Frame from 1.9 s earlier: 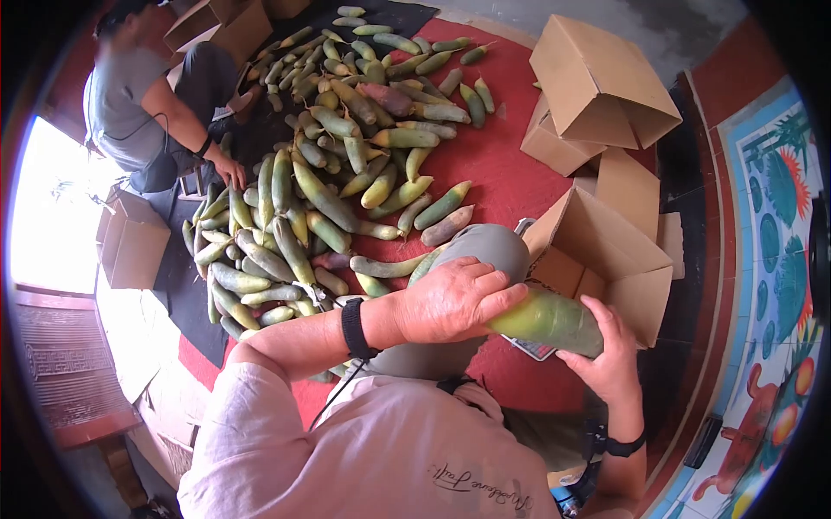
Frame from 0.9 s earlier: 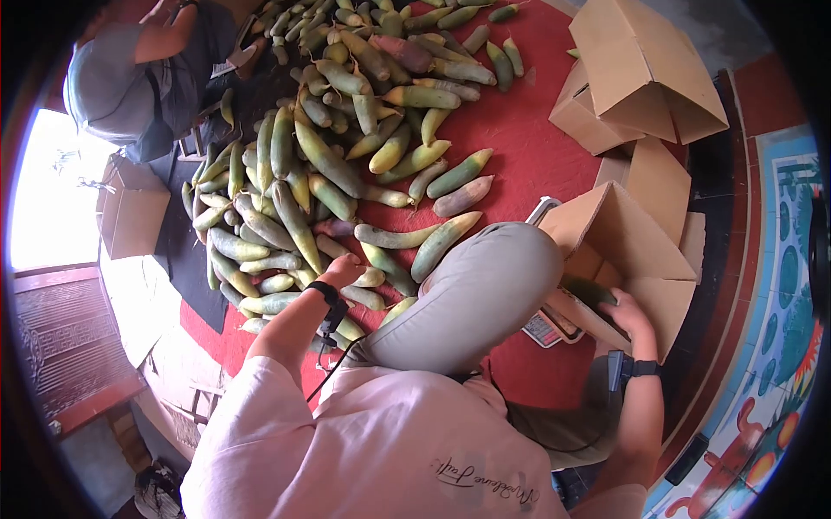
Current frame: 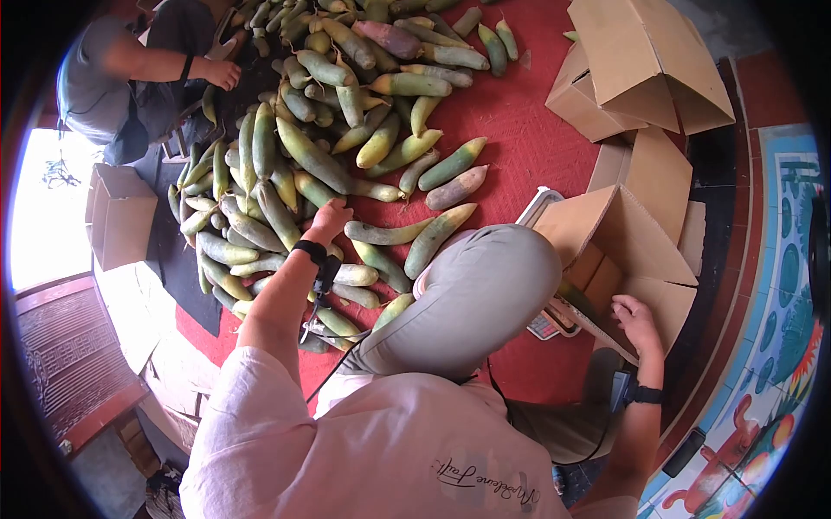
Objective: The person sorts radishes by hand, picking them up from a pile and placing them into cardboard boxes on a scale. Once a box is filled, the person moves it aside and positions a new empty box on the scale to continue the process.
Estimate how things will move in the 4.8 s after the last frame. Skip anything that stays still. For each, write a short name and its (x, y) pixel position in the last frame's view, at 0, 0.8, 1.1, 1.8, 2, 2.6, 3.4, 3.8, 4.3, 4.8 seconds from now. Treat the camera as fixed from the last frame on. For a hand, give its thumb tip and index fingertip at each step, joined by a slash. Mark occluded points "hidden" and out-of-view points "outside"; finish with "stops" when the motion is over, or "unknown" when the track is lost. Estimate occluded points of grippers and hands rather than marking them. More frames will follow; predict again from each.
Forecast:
long green radish with pale tip: (313, 156) (313, 160) (326, 163) (518, 197) (613, 287) (605, 296) (603, 265) stops
long pale green radish: (279, 217) (279, 217) (279, 217) (279, 217) (279, 217) (279, 217) (279, 217) (279, 217) (297, 229) (343, 150)
left hand: (350, 217)/(345, 211) (325, 158)/(302, 165) (337, 161)/(325, 167) (541, 256)/(536, 186) (602, 344)/(608, 292) (367, 221)/(368, 222) (288, 217)/(265, 209) (276, 195)/(262, 179) (302, 207)/(283, 188) (269, 123)/(258, 107)
right hand: (617, 306)/(615, 300) (634, 306)/(631, 296) (638, 316)/(636, 310) (606, 352)/(621, 298) (582, 388)/(620, 329) (619, 326)/(631, 299) (628, 338)/(628, 329) (645, 352)/(650, 339) stops

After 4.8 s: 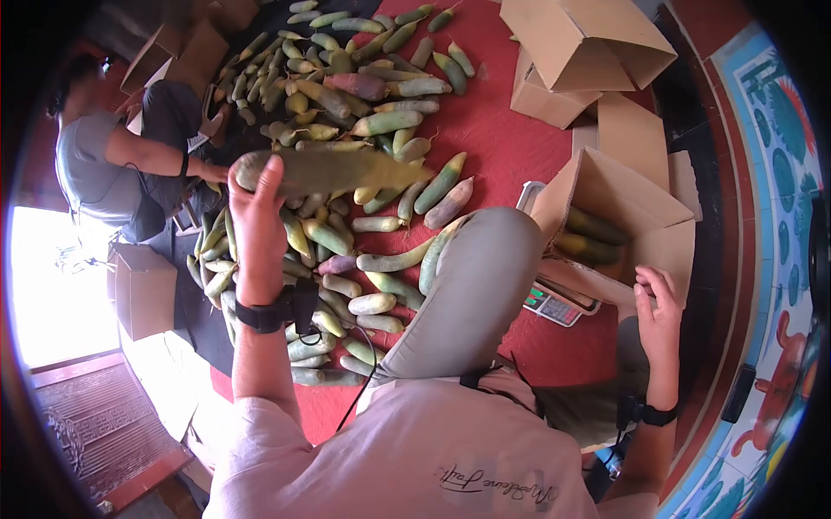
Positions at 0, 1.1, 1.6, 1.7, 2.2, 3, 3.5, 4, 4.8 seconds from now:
long pale green radish: (331, 171) (643, 260) (595, 251) (586, 249) (586, 249) (586, 249) (586, 249) (586, 249) hidden
curved green radish: (393, 261) (393, 261) (393, 261) (393, 261) (403, 259) (394, 216) (548, 327) (635, 257) (587, 242)
left hand: (273, 161)/(262, 153) (396, 220)/(393, 207) (357, 270)/(355, 272) (361, 269)/(357, 268) (372, 268)/(369, 248) (361, 241)/(359, 233) (499, 314)/(505, 299) (405, 252)/(412, 253) (433, 278)/(418, 261)
right hand: (643, 287)/(643, 270) (661, 297)/(675, 266) (628, 270)/(626, 255) (635, 270)/(635, 260) (664, 294)/(664, 289) (649, 293)/(649, 280) (603, 341)/(610, 308) (649, 288)/(667, 267) (635, 268)/(633, 269)

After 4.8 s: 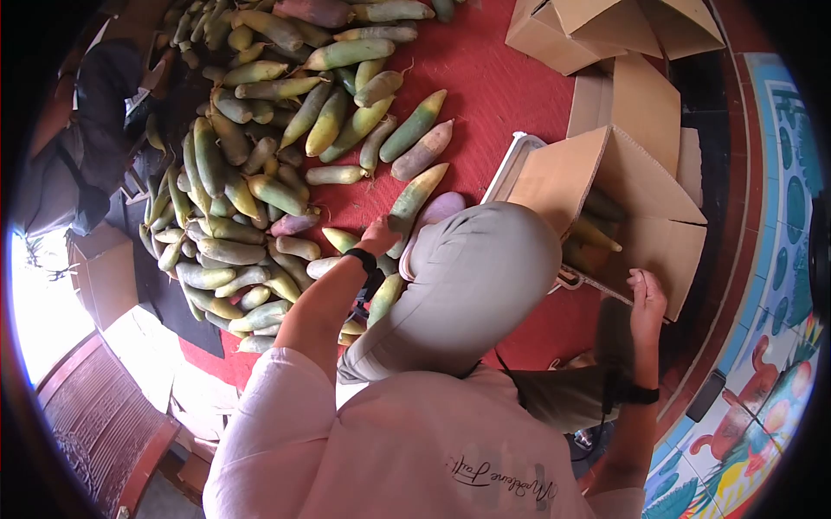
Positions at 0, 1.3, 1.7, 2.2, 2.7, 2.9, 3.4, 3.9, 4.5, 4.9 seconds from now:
large gray-green radish with yellow tip: (413, 205) (547, 303) (650, 252) (602, 234) (605, 220) stops
short pale radish: (325, 267) (325, 267) (325, 267) (336, 267) (331, 247) (322, 206) (523, 312) (645, 274) (597, 248) (597, 248)
dark green radish with yellow tip: (353, 245) (353, 245) (353, 245) (353, 245) (353, 245) (353, 245) (353, 245) (353, 245) (368, 243) (366, 258)
left hand: (401, 237)/(384, 215) (490, 336)/(517, 249) (332, 257)/(329, 250) (342, 273)/(346, 253) (327, 249)/(317, 232) (302, 220)/(294, 200) (511, 380)/(527, 300) (346, 218)/(345, 209) (357, 249)/(363, 227) (356, 254)/(356, 244)
right hand: (639, 275)/(635, 272) (613, 338)/(658, 300) (672, 304)/(696, 283) (631, 265)/(642, 246) (652, 294)/(659, 279) (657, 302)/(666, 284) (553, 397)/(590, 355) (652, 298)/(670, 278) (660, 310)/(661, 305) (656, 335)/(658, 329)

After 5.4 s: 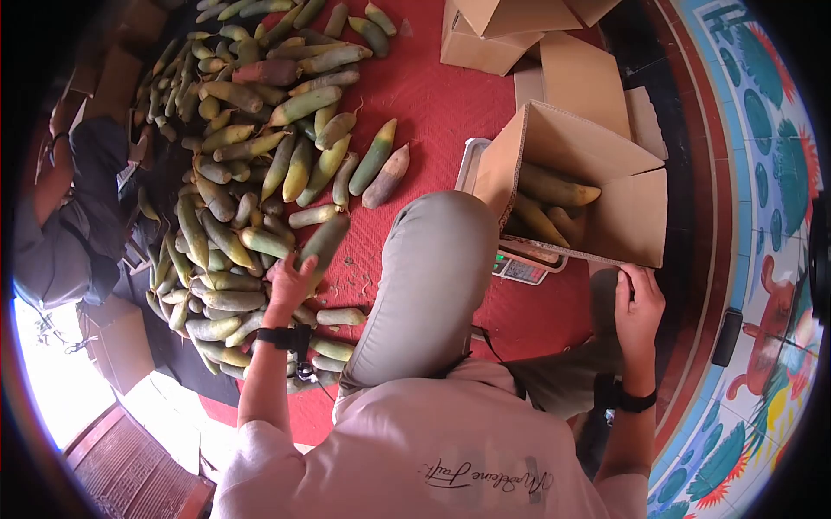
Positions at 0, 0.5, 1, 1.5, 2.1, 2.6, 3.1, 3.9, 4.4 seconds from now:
dark green radish with yellow tip: (321, 247) (506, 320) (607, 221) (554, 210) stops
green radish with thin root: (265, 241) (265, 241) (265, 241) (265, 241) (265, 241) (265, 241) (273, 242) (283, 220) (505, 342)
left hand: (313, 260)/(295, 255) (489, 377)/(475, 321) (302, 268)/(306, 257) (290, 323)/(285, 322) (253, 297)/(238, 289) (288, 255)/(265, 249) (299, 243)/(278, 231) (287, 265)/(282, 242) (486, 410)/(523, 384)
right hand: (626, 274)/(627, 267) (531, 354)/(522, 314) (622, 261)/(644, 225) (637, 261)/(641, 244) (663, 332)/(667, 324) (678, 329)/(682, 323) (649, 321)/(650, 319) (647, 303)/(650, 296) (536, 379)/(554, 344)

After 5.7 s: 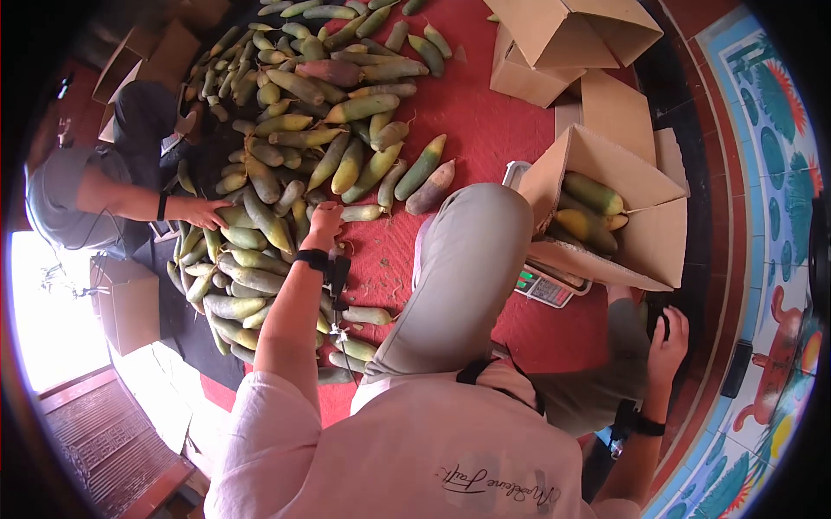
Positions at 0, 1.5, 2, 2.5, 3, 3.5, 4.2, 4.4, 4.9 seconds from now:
half yellow half green radish: (348, 166) (359, 167) (567, 290) (618, 260) (604, 221) (590, 206) stops
olive radish with curly root: (390, 135) (390, 135) (390, 135) (390, 135) (390, 135) (390, 135) (390, 135) (389, 136) (436, 130)
left hand: (340, 206)/(340, 204) (327, 211)/(343, 213) (512, 312)/(515, 318) (508, 288)/(522, 263) (492, 264)/(512, 256) (384, 203)/(405, 199) (376, 160)/(368, 148) (381, 144)/(369, 140) (401, 137)/(409, 141)
right hand: (663, 320)/(668, 310) (659, 314)/(663, 303) (611, 321)/(656, 282) (641, 310)/(670, 275) (639, 246)/(650, 225) (673, 308)/(676, 300) (669, 349)/(671, 347) stops

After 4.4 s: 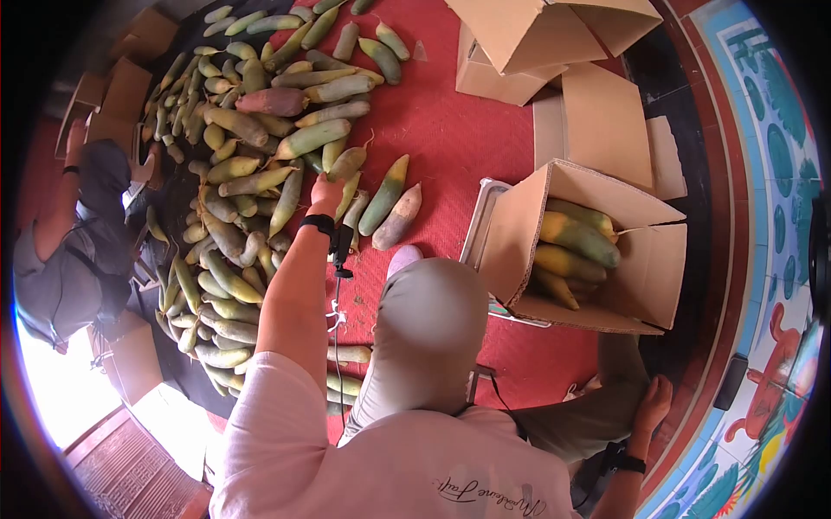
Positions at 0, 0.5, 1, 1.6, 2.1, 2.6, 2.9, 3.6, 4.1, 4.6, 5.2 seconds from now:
olive radish with curly root: (345, 165) (387, 180) (615, 275) (600, 291) (600, 291) (600, 291) (600, 291) (600, 291) (600, 291) (600, 291) hidden
yellow-green radish: (347, 196) (347, 196) (347, 196) (347, 196) (347, 196) (347, 196) (347, 196) (347, 196) (335, 202) (352, 224) (570, 366)
left hand: (337, 177)/(325, 172) (340, 201)/(352, 200) (595, 288)/(589, 280) (538, 289)/(535, 268) (547, 276)/(544, 260) (543, 288)/(546, 274) (395, 279)/(419, 266) (324, 247)/(317, 237) (335, 241)/(310, 218) (341, 236)/(343, 238) (569, 419)/(571, 367)
right hand: (658, 380)/(660, 378) (659, 382)/(661, 379) (658, 394)/(661, 391) (661, 404)/(662, 401) (659, 405)/(660, 403) (657, 401)/(659, 398) (656, 398)/(659, 395) (654, 385)/(656, 383) (656, 376)/(658, 374) (658, 375)/(658, 374) (612, 384)/(654, 368)

